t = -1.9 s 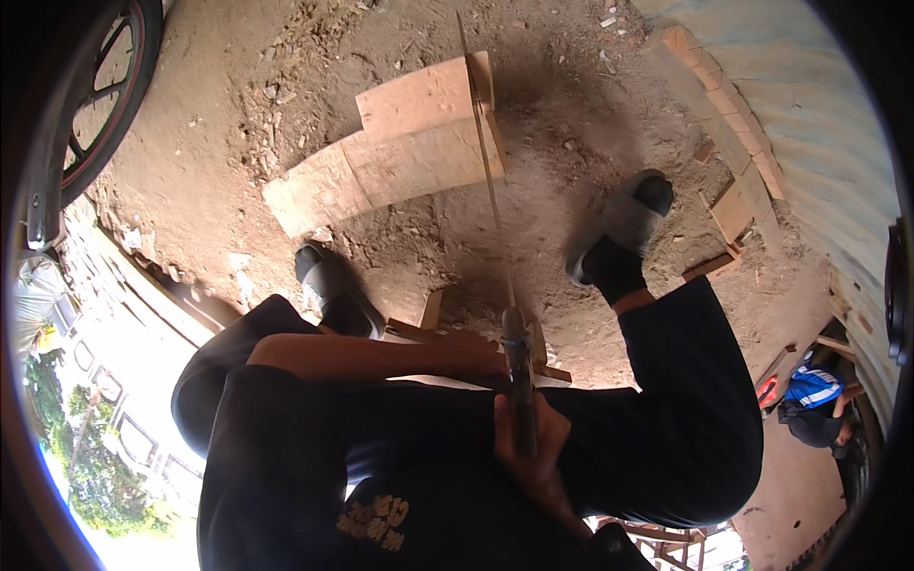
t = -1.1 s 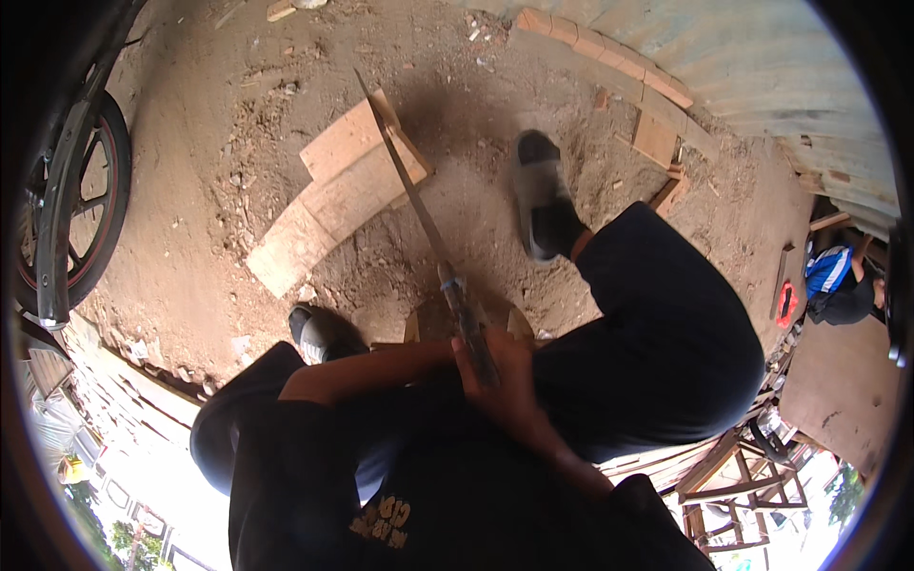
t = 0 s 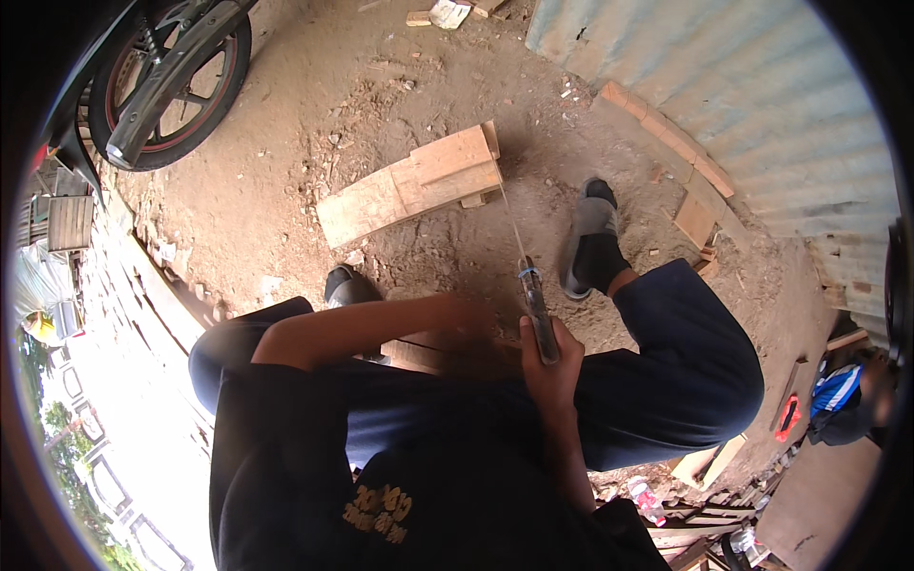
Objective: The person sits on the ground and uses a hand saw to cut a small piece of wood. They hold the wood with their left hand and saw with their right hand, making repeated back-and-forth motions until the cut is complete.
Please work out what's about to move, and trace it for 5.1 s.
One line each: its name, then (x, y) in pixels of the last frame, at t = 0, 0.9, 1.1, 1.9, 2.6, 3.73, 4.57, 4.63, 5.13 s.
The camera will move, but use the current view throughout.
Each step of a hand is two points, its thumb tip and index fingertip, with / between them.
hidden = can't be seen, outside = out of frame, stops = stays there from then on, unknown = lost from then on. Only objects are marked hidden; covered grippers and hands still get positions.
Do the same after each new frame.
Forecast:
hand saw: (521, 254) (530, 259) (530, 257) (512, 253) (523, 290) (514, 249) (542, 274) (541, 277) (523, 262)
small wooden board: (453, 151) (464, 154) (464, 153) (463, 149) (482, 156) (470, 150) (487, 160) (485, 159) (481, 152)
left hand: (482, 329)/(474, 318) (467, 181)/(451, 137) (462, 179)/(447, 137) (470, 125)/(459, 131) (476, 129)/(466, 138) (460, 125)/(447, 132) (470, 128)/(467, 133) (472, 127)/(468, 132) (468, 123)/(461, 126)
right hand: (526, 321)/(532, 337) (537, 329)/(546, 349) (528, 329)/(536, 344) (514, 335)/(522, 343) (522, 385)/(530, 390) (511, 331)/(519, 347) (545, 361)/(552, 378) (549, 375)/(556, 394) (519, 345)/(528, 364)

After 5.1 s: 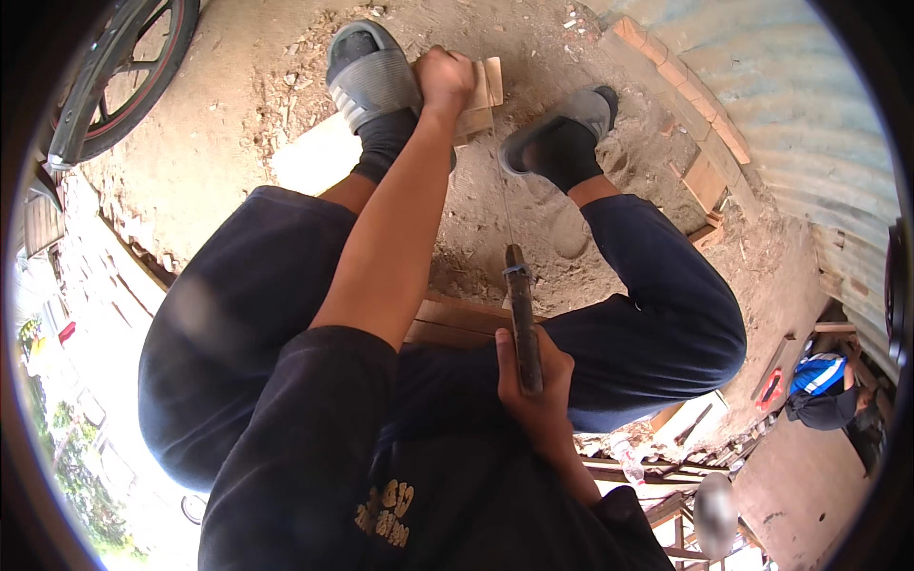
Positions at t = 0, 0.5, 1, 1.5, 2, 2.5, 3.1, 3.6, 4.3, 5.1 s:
hand saw: (510, 231) (527, 234) (518, 246) (528, 270) (511, 233) (518, 242) (524, 242) (517, 255) stops
right hand: (503, 334)/(513, 355) (522, 340)/(529, 354) (512, 344)/(520, 356) (523, 368)/(530, 388) (511, 340)/(520, 359) (520, 343)/(527, 362) (518, 342)/(526, 365) (512, 357)/(521, 378) (511, 349)/(518, 369) (510, 345)/(517, 367)

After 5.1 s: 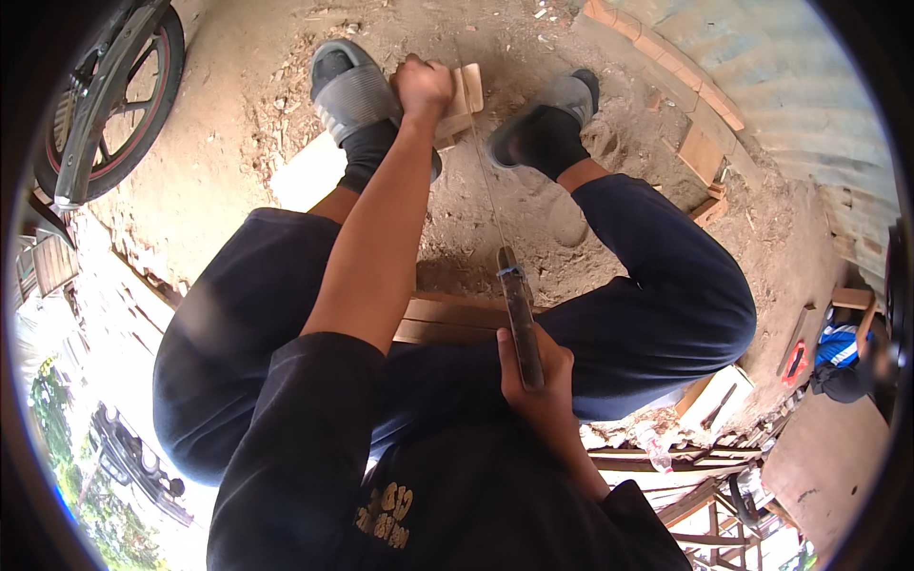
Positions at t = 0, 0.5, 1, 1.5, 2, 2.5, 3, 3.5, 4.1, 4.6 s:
hand saw: (500, 231) (506, 220) (511, 262) (503, 235) (501, 232) (504, 248) (510, 235) (510, 259) (511, 254) (497, 216)
right hand: (506, 328)/(515, 349) (509, 336)/(517, 348) (513, 356)/(523, 376) (510, 344)/(520, 365) (506, 336)/(518, 357) (505, 353)/(515, 372) (514, 345)/(520, 359) (510, 346)/(514, 358) (510, 350)/(516, 363) (506, 326)/(511, 336)

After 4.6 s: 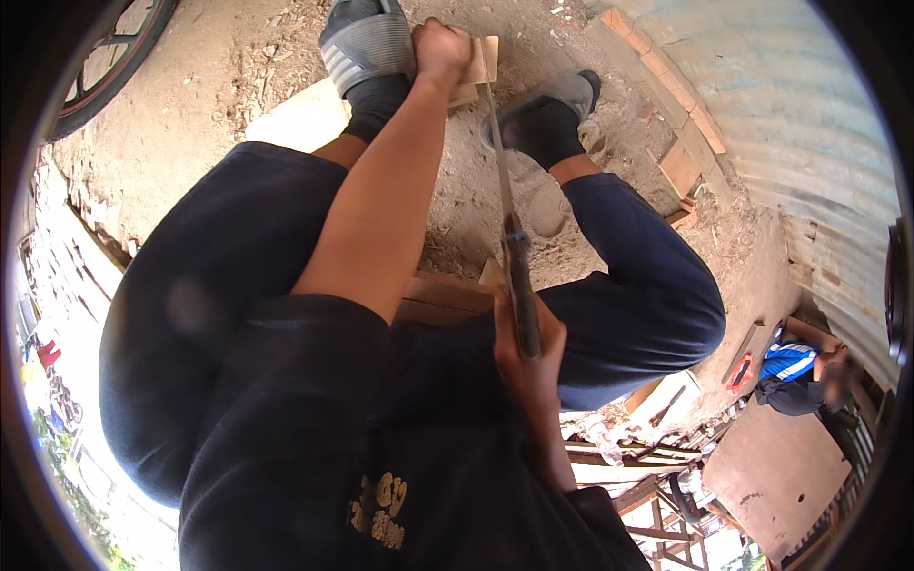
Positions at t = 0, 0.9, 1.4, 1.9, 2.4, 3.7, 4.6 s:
hand saw: (507, 203) (520, 216) (520, 205) (551, 246) (543, 225) (598, 235) (524, 113)
small wooden board: (457, 61) (439, 60) (426, 50) (459, 58) (457, 57) (446, 54) (451, 77)
left hand: (450, 28)/(439, 30) (424, 26)/(415, 30) (411, 27)/(406, 34) (437, 28)/(433, 35) (452, 29)/(443, 32) (443, 19)/(433, 22) (487, 87)/(458, 41)
right hand: (501, 315)/(504, 326) (522, 307)/(533, 320) (524, 330)/(533, 333) (544, 340)/(550, 333) (554, 338)/(556, 335) (583, 364)/(585, 379) (535, 218)/(536, 230)

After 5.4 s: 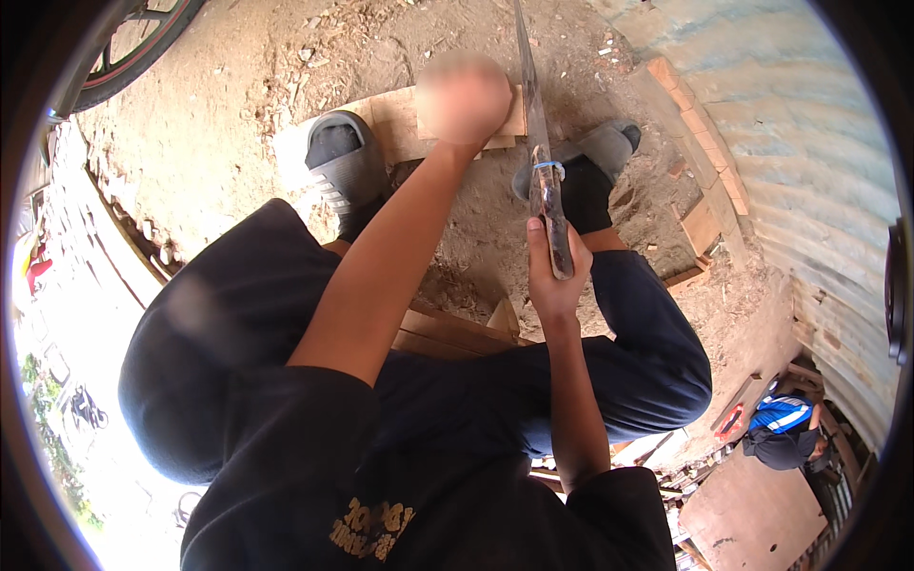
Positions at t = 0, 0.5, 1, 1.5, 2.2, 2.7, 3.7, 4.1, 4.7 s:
hand saw: (537, 136) (530, 181) (534, 183) (534, 177) (533, 183) (527, 193) (521, 193) (525, 176) (525, 190)
left hand: (498, 72)/(488, 75) (497, 68)/(476, 87) (490, 67)/(472, 78) (489, 68)/(476, 77) (492, 68)/(479, 80) (488, 69)/(468, 76) (479, 68)/(461, 76) (482, 65)/(463, 74) (484, 65)/(471, 72)
right hand: (532, 220)/(535, 236) (515, 273)/(519, 283) (520, 265)/(522, 281) (520, 267)/(522, 288) (516, 278)/(520, 296) (513, 274)/(516, 294) (505, 278)/(506, 277) (507, 282)/(510, 284) (510, 282)/(511, 287)

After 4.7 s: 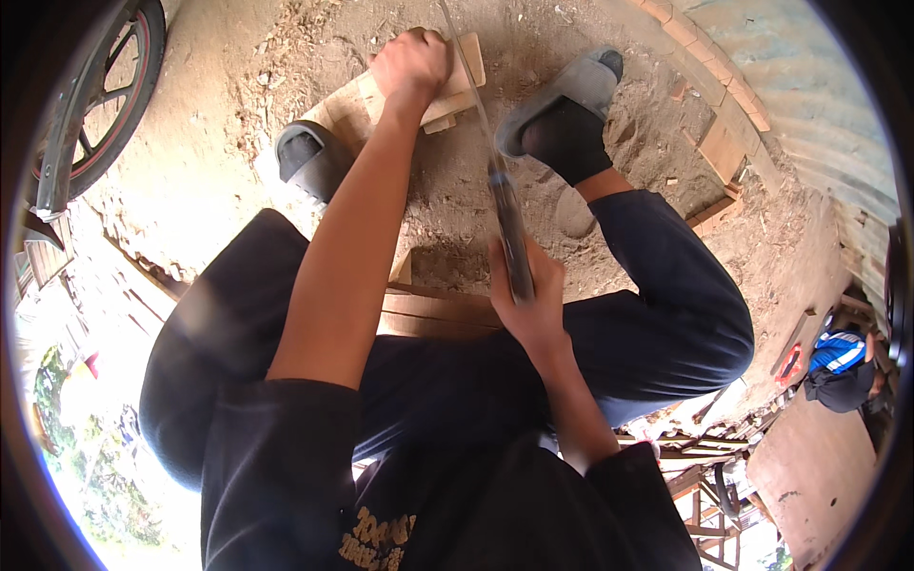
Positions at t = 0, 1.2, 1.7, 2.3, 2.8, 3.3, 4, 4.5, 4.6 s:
hand saw: (491, 148) (508, 180) (494, 146) (496, 141) (505, 179) (491, 136) (494, 157) (490, 149) (491, 143)
right hand: (497, 250)/(501, 255) (513, 272)/(521, 287) (505, 260)/(509, 265) (504, 256)/(509, 257) (507, 275)/(510, 275) (499, 254)/(502, 240) (498, 268)/(503, 268) (496, 250)/(499, 255) (500, 254)/(504, 260)

